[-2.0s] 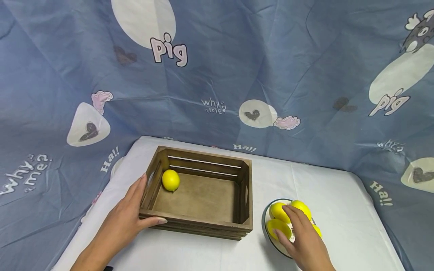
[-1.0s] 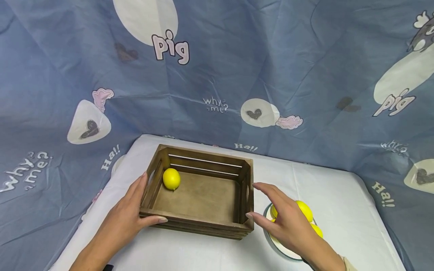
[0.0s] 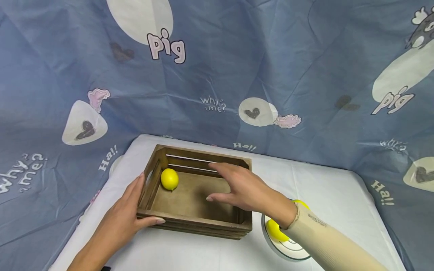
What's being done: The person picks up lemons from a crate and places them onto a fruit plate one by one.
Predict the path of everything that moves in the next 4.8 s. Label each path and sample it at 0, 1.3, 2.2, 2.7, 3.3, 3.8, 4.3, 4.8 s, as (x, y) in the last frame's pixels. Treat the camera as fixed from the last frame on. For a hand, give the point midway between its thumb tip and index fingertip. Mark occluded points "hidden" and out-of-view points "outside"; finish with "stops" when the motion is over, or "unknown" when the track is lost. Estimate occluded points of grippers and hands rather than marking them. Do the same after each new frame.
yellow lemon: (170, 179) (170, 179) (167, 183) (168, 184) (168, 185) (169, 190) (173, 204) (169, 205)
right hand: (203, 181) (168, 184) (164, 187) (164, 187) (165, 188) (166, 192) (172, 206) (170, 208)

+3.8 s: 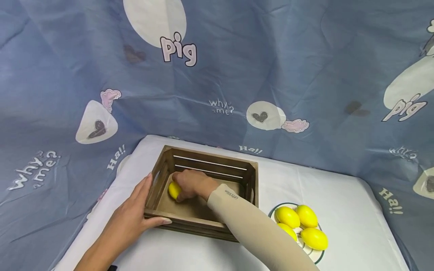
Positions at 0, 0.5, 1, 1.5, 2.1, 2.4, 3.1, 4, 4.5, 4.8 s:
yellow lemon: (176, 190) (180, 204) (177, 206) (177, 203) (186, 199) (194, 201) (211, 215) (254, 231) (288, 233) (302, 237)
right hand: (173, 193) (178, 207) (177, 209) (176, 204) (181, 201) (189, 203) (205, 216) (246, 231) (280, 233) (294, 237)

